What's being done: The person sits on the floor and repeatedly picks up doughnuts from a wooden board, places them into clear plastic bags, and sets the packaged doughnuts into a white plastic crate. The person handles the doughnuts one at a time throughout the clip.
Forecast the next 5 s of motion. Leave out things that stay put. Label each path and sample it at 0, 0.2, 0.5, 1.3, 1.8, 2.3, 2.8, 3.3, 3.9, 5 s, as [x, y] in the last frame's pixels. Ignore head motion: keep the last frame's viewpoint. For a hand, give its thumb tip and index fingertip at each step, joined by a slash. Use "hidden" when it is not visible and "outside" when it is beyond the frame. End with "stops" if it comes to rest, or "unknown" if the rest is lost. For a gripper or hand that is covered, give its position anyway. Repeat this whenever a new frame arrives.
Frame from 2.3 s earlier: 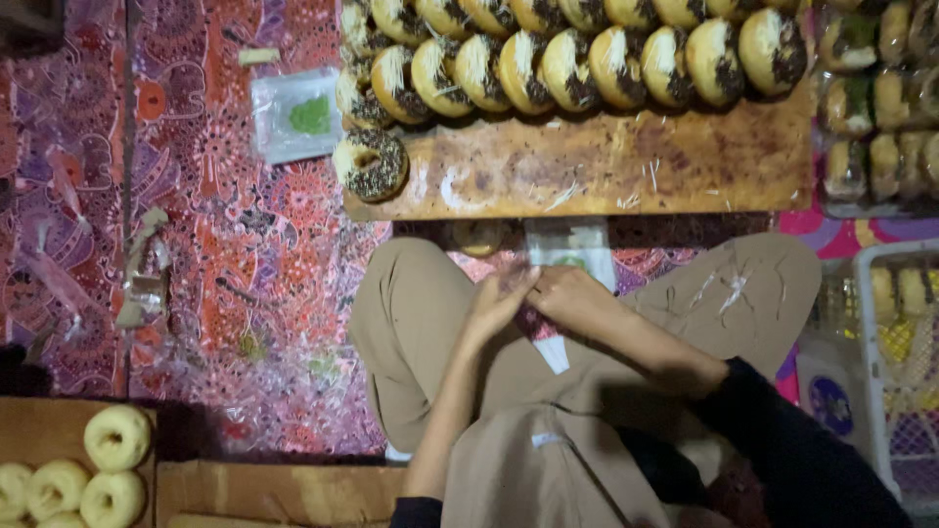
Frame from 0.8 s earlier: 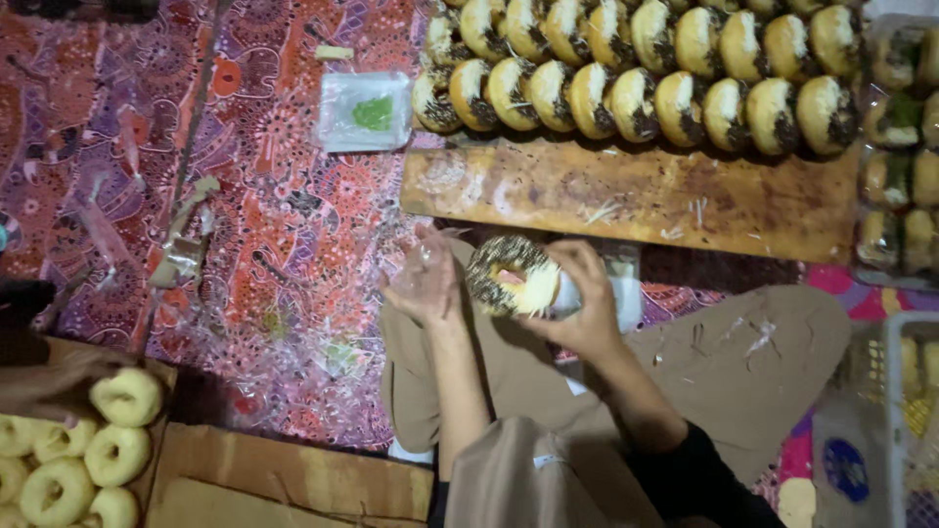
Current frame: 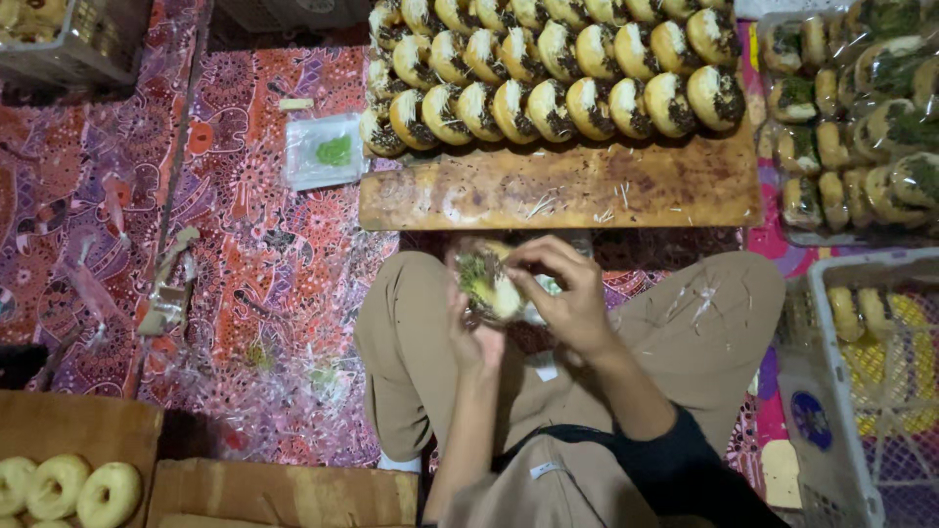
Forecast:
chocolate and cheese doughnut: [490, 286] [538, 356] [571, 309] [451, 283] [480, 252] stops
chocolate and cheese doughnut: [714, 98] [714, 98] [714, 98] [714, 98] [714, 98] [714, 98] [714, 98] [726, 91] [670, 215] [608, 314]
clear plastic bag with green print: [484, 283] [535, 354] [559, 313] [454, 286] [480, 258] stops
clear plastic bag with green print: hidden hidden hidden hidden [557, 297] [533, 292] [599, 290] [517, 240] [499, 240] [603, 319]
left hand: [466, 296]/[454, 257] [496, 308]/[512, 290] [541, 347]/[538, 337] [416, 283]/[416, 286] [459, 242]/[448, 242] [519, 267]/[515, 257] [563, 289]/[557, 264] [483, 218]/[467, 192] [459, 227]/[475, 197] [576, 346]/[577, 333]
right hand: [510, 286]/[509, 268] [542, 340]/[523, 318] [568, 342]/[562, 323] [491, 279]/[491, 280] [575, 282]/[582, 275] [547, 280]/[551, 278] [585, 322]/[588, 288] [700, 99]/[795, 69] [653, 244]/[753, 187] [609, 344]/[605, 316]

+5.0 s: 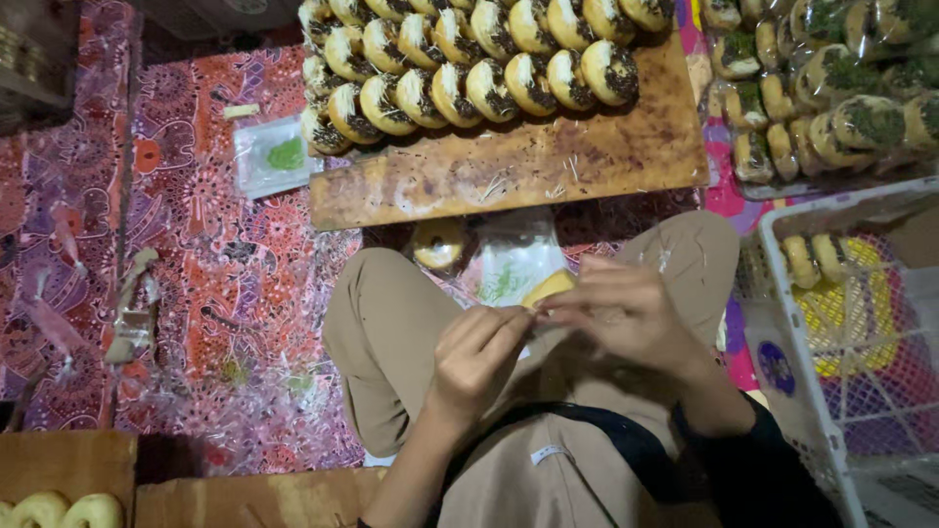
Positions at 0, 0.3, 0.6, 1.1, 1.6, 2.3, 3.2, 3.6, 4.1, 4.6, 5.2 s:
chocolate and cheese doughnut: [549, 293] [503, 304] [443, 345] [428, 284] [441, 244] stops
chocolate and cheese doughnut: [609, 73] [609, 73] [609, 73] [609, 73] [609, 73] [609, 73] [566, 199] [484, 243] [515, 281] [516, 272] [472, 281]
clear plastic bag with green print: [544, 299] [503, 308] [448, 347] [431, 287] [441, 245] stops
clear plastic bag with green print: hidden hidden hidden [504, 286] [499, 270] [521, 235] [454, 231] [484, 240] [514, 285] [516, 275] [473, 287]
left hand: [523, 328]/[520, 315] [485, 336]/[481, 324] [394, 293]/[398, 297] [401, 289]/[396, 302] [490, 260]/[455, 237] [448, 185]/[457, 174] [415, 216]/[448, 192] [440, 249]/[450, 208] [488, 274]/[471, 250] [507, 303]/[500, 294] [472, 313]/[457, 304]
right hand: [555, 323]/[545, 296] [564, 309]/[554, 295] [474, 324]/[464, 302] [498, 288]/[513, 274] [515, 275]/[513, 271] [533, 234]/[556, 192] [569, 220]/[608, 155] [504, 254]/[525, 199] [533, 318]/[512, 305] [530, 313]/[528, 301] [492, 334]/[472, 318]

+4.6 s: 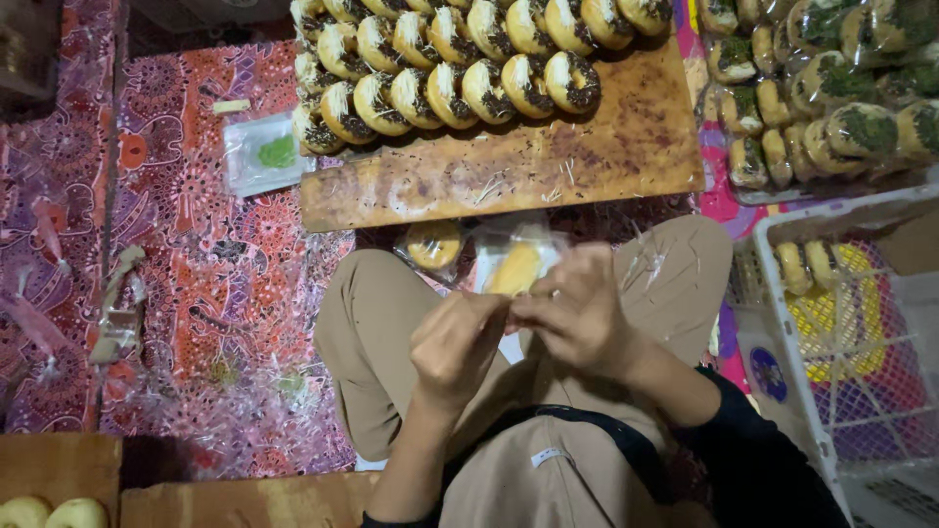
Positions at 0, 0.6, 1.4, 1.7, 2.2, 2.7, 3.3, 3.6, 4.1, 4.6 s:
chocolate and cheese doughnut: [514, 273] [469, 283] [401, 267] [443, 257] [443, 264] [845, 263] hidden hidden hidden hidden
clear plastic bag with green print: [514, 276] [469, 287] [405, 273] [443, 262] [443, 264] [834, 267] hidden hidden hidden hidden
left hand: [505, 307]/[498, 299] [468, 317]/[452, 309] [367, 291]/[363, 294] [421, 265]/[407, 277] [454, 241]/[447, 247] [658, 285]/[656, 234] [459, 249]/[465, 249] [476, 257]/[483, 257] [508, 274]/[481, 259] [506, 252]/[480, 234]
right hand: [528, 317]/[526, 305] [488, 339]/[467, 323] [442, 269]/[441, 272] [457, 265]/[471, 273] [451, 287]/[449, 260] [824, 270]/[896, 237] [863, 215]/[910, 215] outside [518, 265]/[524, 257] [526, 270]/[527, 267]

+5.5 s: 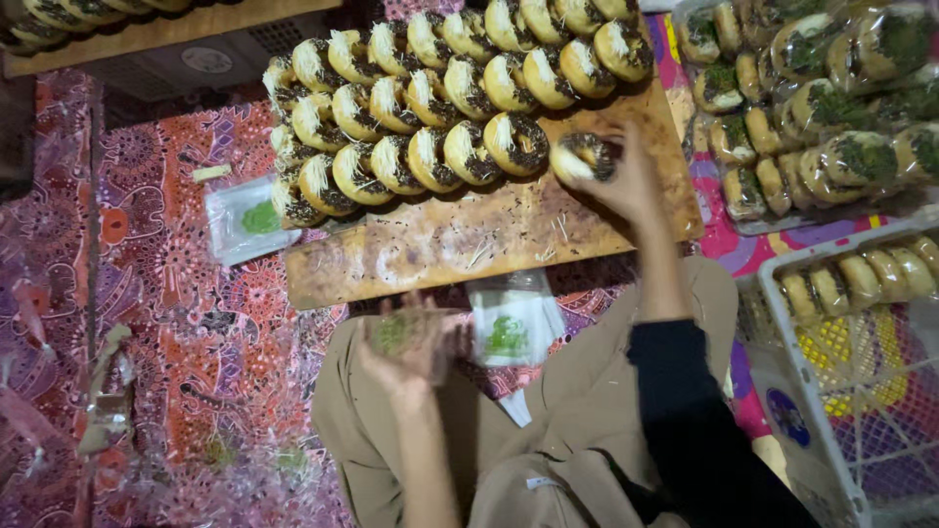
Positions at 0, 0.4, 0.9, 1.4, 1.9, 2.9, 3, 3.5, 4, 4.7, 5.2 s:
chocolate and cheese doughnut: [584, 160] [596, 178] [457, 341] [481, 373] [511, 420] [425, 361] [429, 327] [423, 312] stops
chocolate and cheese doughnut: [515, 144] [515, 144] [515, 144] [515, 144] [515, 144] [515, 144] [515, 144] [515, 144] [527, 136] [487, 312] [480, 342]
clear plastic bag with green print: [411, 337] [414, 308] [453, 348] [481, 382] [508, 430] [429, 365] [431, 329] [423, 314] stops
clear plastic bag with green print: hidden hidden hidden hidden hidden hidden [506, 334] [551, 301] [420, 287] [409, 297] [484, 344]
left hand: [361, 321]/[387, 304] [369, 305]/[397, 280] [397, 369]/[412, 288] [433, 399]/[451, 324] [498, 448]/[486, 446] [394, 364]/[389, 372] [399, 320]/[394, 329] [571, 352]/[582, 343] [370, 280]/[385, 268] [369, 316]/[394, 287] [413, 361]/[399, 336]
right hand: [567, 179]/[624, 110] [574, 207]/[616, 164] [483, 379]/[488, 310] [507, 366]/[504, 345] [530, 451]/[514, 435] [485, 330]/[491, 330] [503, 324]/[514, 315] [541, 350]/[533, 329] [507, 156]/[561, 117] [496, 349]/[511, 284] [490, 371]/[475, 353]

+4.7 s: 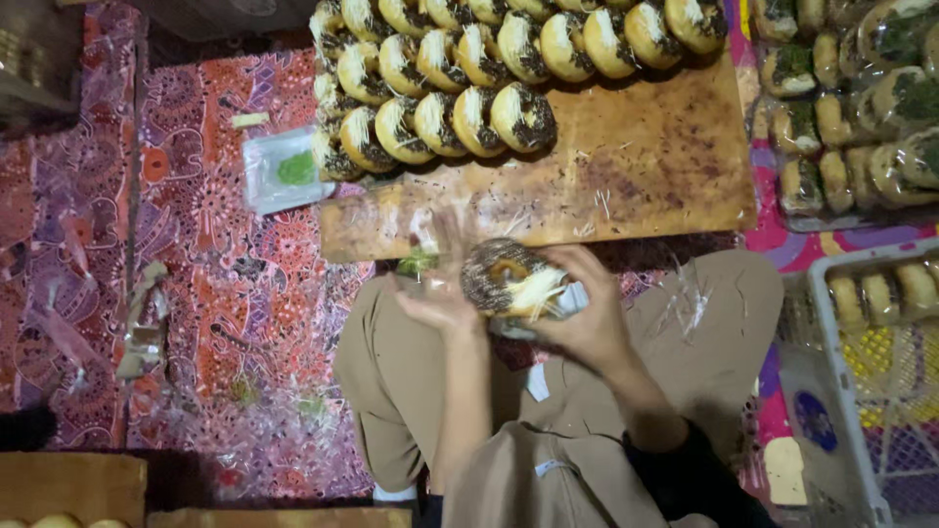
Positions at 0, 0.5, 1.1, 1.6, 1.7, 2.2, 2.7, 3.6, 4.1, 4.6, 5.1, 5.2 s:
chocolate and cheese doughnut: [512, 279] [505, 306] [529, 359] [446, 316] [433, 316] [458, 284] [444, 280] stops
chocolate and cheese doughnut: [522, 117] [522, 117] [522, 117] [522, 117] [522, 117] [522, 117] [522, 117] [522, 117] [518, 237] [459, 318] [533, 460] [518, 418]
clear plastic bag with green print: [431, 264] [509, 304] [528, 350] [447, 319] [437, 319] [458, 286] [444, 281] stops
clear plastic bag with green print: hidden hidden hidden hidden hidden [519, 309] [516, 308] [382, 284] [411, 276] [457, 309] [537, 442] [520, 401]
left hand: [392, 279]/[417, 253] [436, 321]/[422, 297] [512, 398]/[509, 387] [398, 302]/[402, 304] [398, 328]/[398, 330] [453, 267]/[435, 265] [513, 284]/[471, 258] [333, 286]/[353, 271] [357, 278]/[388, 252] [441, 306]/[441, 271] [518, 424]/[505, 420] [516, 441]/[502, 444]
right hand: [519, 316]/[538, 252] [512, 335]/[499, 316] [539, 363]/[531, 342] [476, 285]/[477, 286] [474, 313]/[476, 321] [534, 292]/[538, 287] [545, 313]/[542, 308] [573, 167]/[600, 107] [526, 267]/[548, 212] [501, 312]/[499, 292] [557, 416]/[540, 393] [534, 434]/[528, 406]

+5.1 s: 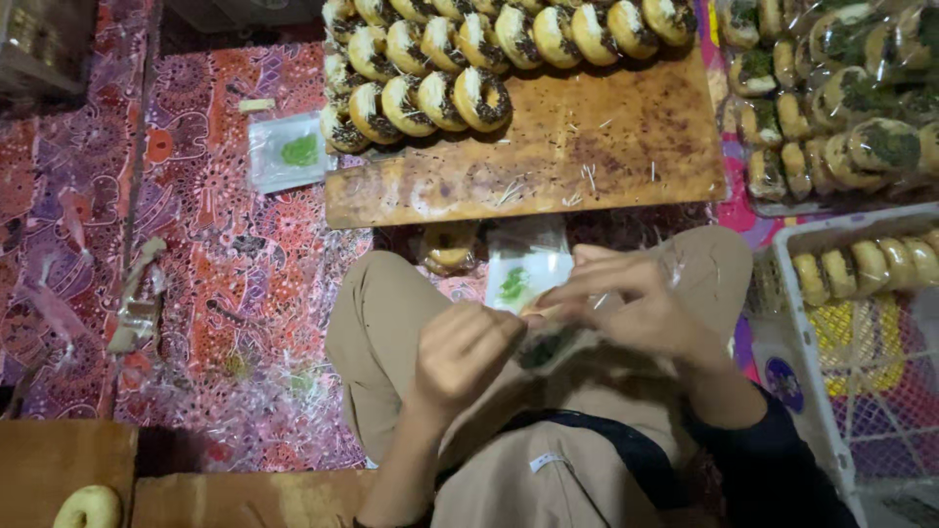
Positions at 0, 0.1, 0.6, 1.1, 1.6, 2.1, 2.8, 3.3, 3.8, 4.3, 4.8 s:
chocolate and cheese doughnut: [543, 330] [532, 291] [470, 332] [442, 284] [453, 246] [446, 241] hidden hidden hidden hidden hidden
chocolate and cheese doughnut: [481, 100] [481, 100] [481, 100] [481, 100] [481, 100] [481, 100] [494, 97] [521, 129] [480, 237] [482, 258] [465, 260]
clear plastic bag with green print: [543, 334] [530, 296] [472, 340] [444, 290] [453, 249] [446, 243] hidden hidden hidden hidden hidden
clear plastic bag with green print: hidden hidden hidden hidden hidden [515, 285] [441, 239] [419, 236] [443, 242] [476, 258] [475, 263]
left hand: [525, 330]/[514, 321] [524, 335]/[513, 330] [426, 269]/[428, 272] [424, 300]/[415, 308] [442, 243]/[421, 257] [513, 258]/[502, 249] [385, 226]/[398, 220] [364, 229]/[395, 205] [427, 244]/[446, 207] [436, 252]/[433, 208] [455, 277]/[461, 222]
right hand: [560, 321]/[546, 298] [538, 342]/[534, 314] [532, 321]/[517, 264] [461, 296]/[467, 298] [470, 244]/[478, 232] [525, 290]/[527, 288] [476, 126]/[539, 73] [514, 164]/[552, 115] [502, 267]/[499, 201] [513, 301]/[500, 229] [537, 260]/[531, 249]

